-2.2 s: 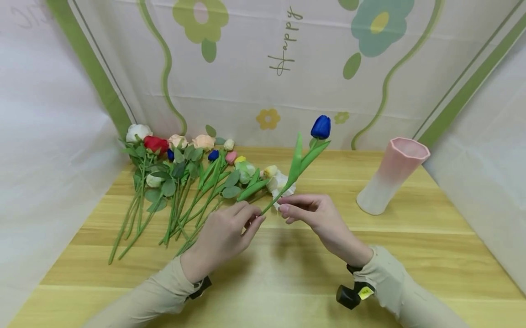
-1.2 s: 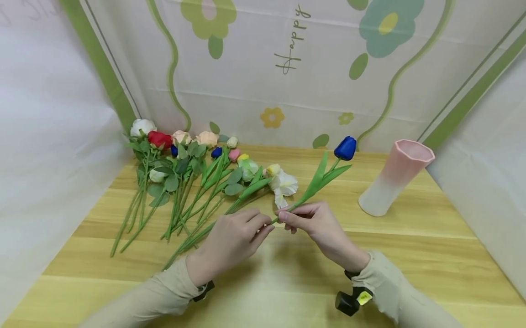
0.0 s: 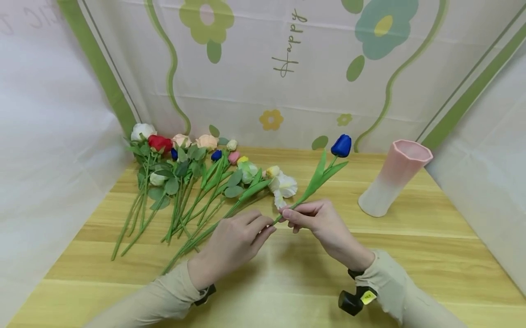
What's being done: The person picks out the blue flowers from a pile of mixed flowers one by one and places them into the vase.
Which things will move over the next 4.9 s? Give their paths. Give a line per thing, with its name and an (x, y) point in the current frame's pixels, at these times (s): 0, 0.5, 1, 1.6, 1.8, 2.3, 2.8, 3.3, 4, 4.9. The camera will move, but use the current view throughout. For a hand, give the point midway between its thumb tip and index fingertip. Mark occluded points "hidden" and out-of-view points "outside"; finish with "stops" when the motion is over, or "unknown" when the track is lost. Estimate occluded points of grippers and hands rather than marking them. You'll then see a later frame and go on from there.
blue tulip: (313, 187) (318, 182) (347, 161) (417, 135) (437, 129) (483, 127) (500, 130) (509, 135) (491, 127) (458, 116)
right hand: (283, 217) (288, 210) (313, 186) (376, 153) (400, 146) (447, 134) (466, 131) (498, 130) (469, 131) (435, 142)

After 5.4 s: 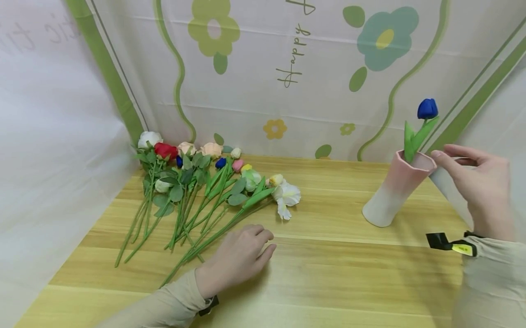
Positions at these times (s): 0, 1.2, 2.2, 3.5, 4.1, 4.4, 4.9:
blue tulip: (211, 183) (211, 183) (210, 182) (212, 176) (209, 159) stops
left hand: (274, 246) (224, 201) (196, 204) (193, 200) (199, 184) (200, 184) (203, 184)
right hand: (441, 151) (441, 141) (416, 161) stops

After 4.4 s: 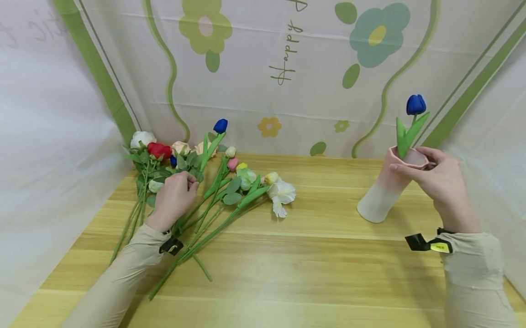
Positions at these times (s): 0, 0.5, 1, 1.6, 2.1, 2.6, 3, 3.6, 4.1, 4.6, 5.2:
blue tulip: (205, 159) (207, 159) (209, 156) (221, 157) (235, 158) (255, 168) (269, 176) (274, 183) (274, 185) (278, 185) (291, 177)
left hand: (195, 184) (198, 184) (201, 182) (210, 183) (224, 190) (241, 204) (250, 213) (254, 219) (257, 222) (259, 225) (261, 223)
right hand: (409, 157) (409, 156) (424, 149) (382, 153) (304, 179) (265, 198) (257, 209) (255, 215) (257, 216) (263, 215) (276, 203)

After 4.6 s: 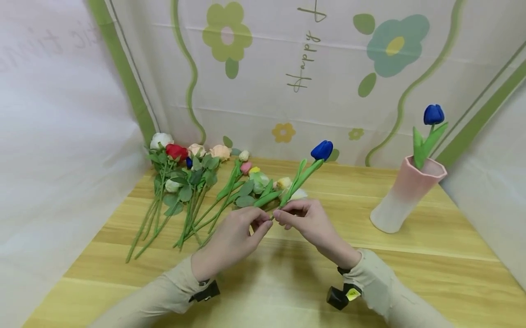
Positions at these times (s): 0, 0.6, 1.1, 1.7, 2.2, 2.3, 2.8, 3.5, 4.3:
blue tulip: (292, 188) (305, 181) (331, 164) (395, 144) (456, 147) (475, 147) (519, 150) outside (491, 140)
left hand: (272, 227) (274, 225) (263, 215) (264, 217) (267, 220) (267, 221) (268, 225) (247, 224) (244, 223)
right hand: (275, 217) (289, 206) (314, 188) (370, 164) (428, 161) (442, 161) (496, 153) (508, 146) (456, 168)

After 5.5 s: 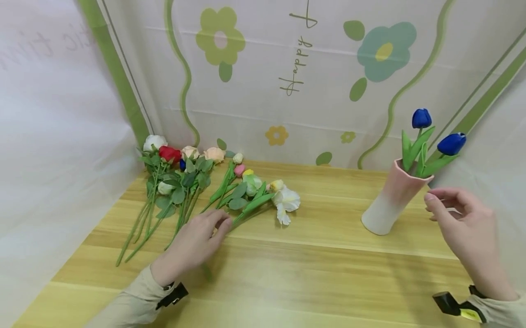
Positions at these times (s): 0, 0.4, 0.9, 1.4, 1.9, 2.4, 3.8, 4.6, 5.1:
peach rose with leaves: (189, 168) (189, 168) (189, 168) (189, 168) (189, 168) (189, 168) (204, 153) (234, 173) (245, 174)
left hand: (231, 225) (220, 217) (182, 202) (178, 204) (177, 207) (180, 212) (184, 199) (205, 214) (212, 218)
right hand: (430, 197) (425, 203) (420, 194) (401, 192) stops

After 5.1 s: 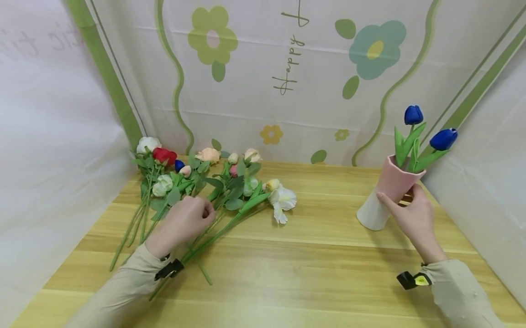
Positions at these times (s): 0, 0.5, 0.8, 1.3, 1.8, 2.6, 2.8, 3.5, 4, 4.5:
peach rose with leaves: (241, 174) (248, 187) stops
left hand: (209, 219) (209, 230) (210, 234) (180, 207) (180, 211) (177, 214) stops

